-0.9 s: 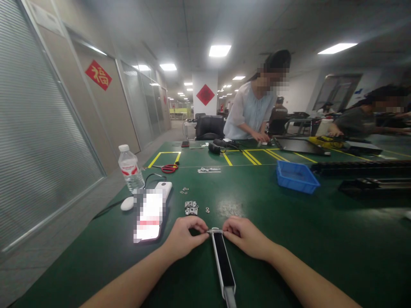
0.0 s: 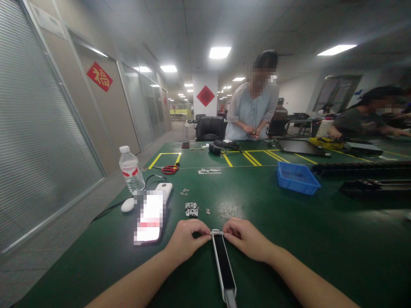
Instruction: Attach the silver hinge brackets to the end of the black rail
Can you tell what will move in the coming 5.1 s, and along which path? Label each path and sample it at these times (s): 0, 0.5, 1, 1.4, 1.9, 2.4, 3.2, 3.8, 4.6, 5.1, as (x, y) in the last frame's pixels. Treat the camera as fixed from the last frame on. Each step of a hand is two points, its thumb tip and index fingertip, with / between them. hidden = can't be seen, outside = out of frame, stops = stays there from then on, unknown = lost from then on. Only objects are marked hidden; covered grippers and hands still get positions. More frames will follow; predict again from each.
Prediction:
left hand: (211, 236)/(212, 237) (211, 236)/(213, 238) (211, 234)/(213, 238) (209, 235)/(210, 235) (210, 236)/(210, 236) (204, 237)/(208, 226) (201, 223)/(211, 208) (201, 223)/(209, 218) (203, 223)/(201, 230) (207, 226)/(203, 228)

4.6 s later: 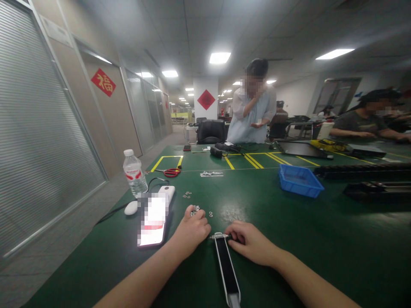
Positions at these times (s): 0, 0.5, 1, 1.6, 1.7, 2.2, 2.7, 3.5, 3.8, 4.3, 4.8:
small silver nut: hidden hidden hidden hidden hidden (216, 231) (222, 237) (225, 235) (235, 233) (234, 235) (232, 235)
left hand: (206, 226)/(205, 233) (210, 229)/(207, 231) (210, 227)/(207, 229) (204, 225)/(207, 228) (204, 224)/(208, 226) (216, 232)/(214, 227) (224, 242)/(219, 232) (219, 237)/(220, 235) (210, 236)/(214, 230) (208, 240)/(214, 237) (213, 238)/(217, 239)
right hand: (233, 242)/(227, 241) (232, 242)/(226, 241) (232, 242)/(226, 240) (232, 243)/(226, 241) (233, 243)/(226, 241) (230, 236)/(223, 230) (226, 246)/(219, 239) (231, 241)/(228, 242) (238, 235)/(237, 235) (235, 238)/(234, 238) (232, 237)/(231, 238)

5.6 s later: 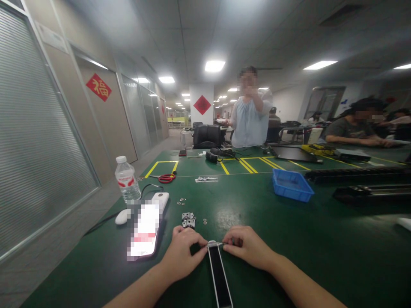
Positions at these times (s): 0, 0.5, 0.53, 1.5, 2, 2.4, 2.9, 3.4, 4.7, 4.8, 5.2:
left hand: (205, 248)/(207, 250) (204, 247)/(207, 250) (205, 247)/(207, 250) (205, 248)/(207, 250) (205, 247)/(207, 250) (205, 247)/(207, 250) (204, 250)/(208, 246) (204, 248)/(206, 248) (196, 237)/(208, 222) (195, 238)/(207, 222) (194, 237)/(203, 233)

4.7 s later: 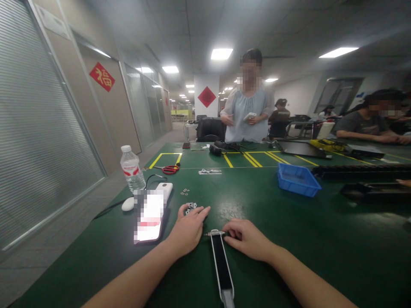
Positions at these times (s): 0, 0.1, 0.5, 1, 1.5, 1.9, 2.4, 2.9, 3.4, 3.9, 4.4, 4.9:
left hand: (199, 224)/(212, 211) (198, 226)/(211, 212) (197, 224)/(206, 222) (199, 229)/(207, 229) (199, 236)/(209, 237) (200, 235)/(208, 236) (200, 234)/(209, 235) (200, 235)/(209, 235) (201, 235)/(209, 237) (205, 234)/(209, 235) stops

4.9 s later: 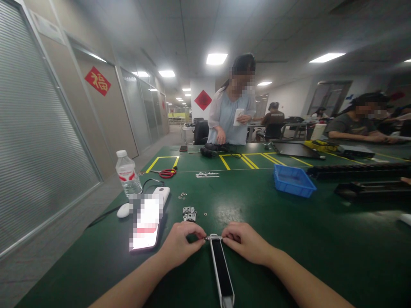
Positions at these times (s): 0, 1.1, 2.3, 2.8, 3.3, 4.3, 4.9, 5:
small silver nut: (205, 214) (205, 214) (205, 214) hidden hidden (214, 233) (216, 236) (217, 237)
left hand: (202, 241)/(207, 239) (204, 241)/(207, 237) (206, 242)/(208, 241) (198, 230)/(208, 219) (199, 225)/(209, 224) (216, 235)/(210, 229) stops
right hand: (224, 239)/(223, 243) (224, 239)/(223, 243) (223, 239)/(222, 243) (224, 242)/(220, 242) (224, 241)/(221, 243) (218, 237)/(215, 234) (217, 239)/(215, 238) (218, 238)/(215, 238)

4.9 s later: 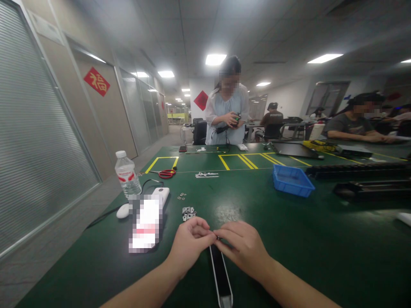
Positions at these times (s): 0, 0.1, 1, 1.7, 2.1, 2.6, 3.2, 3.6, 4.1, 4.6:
small silver nut: (216, 236) (216, 237) (228, 229) (224, 233) (223, 233) (222, 234) stops
left hand: (217, 237)/(208, 231) (217, 237)/(208, 230) (201, 239)/(204, 235) (206, 242)/(206, 242) (206, 241)/(205, 245) stops
right hand: (216, 239)/(215, 238) (217, 238)/(215, 238) (231, 228)/(227, 232) (226, 232)/(221, 235) (227, 233)/(220, 235) (227, 237)/(220, 237) (223, 238)/(220, 239) stops

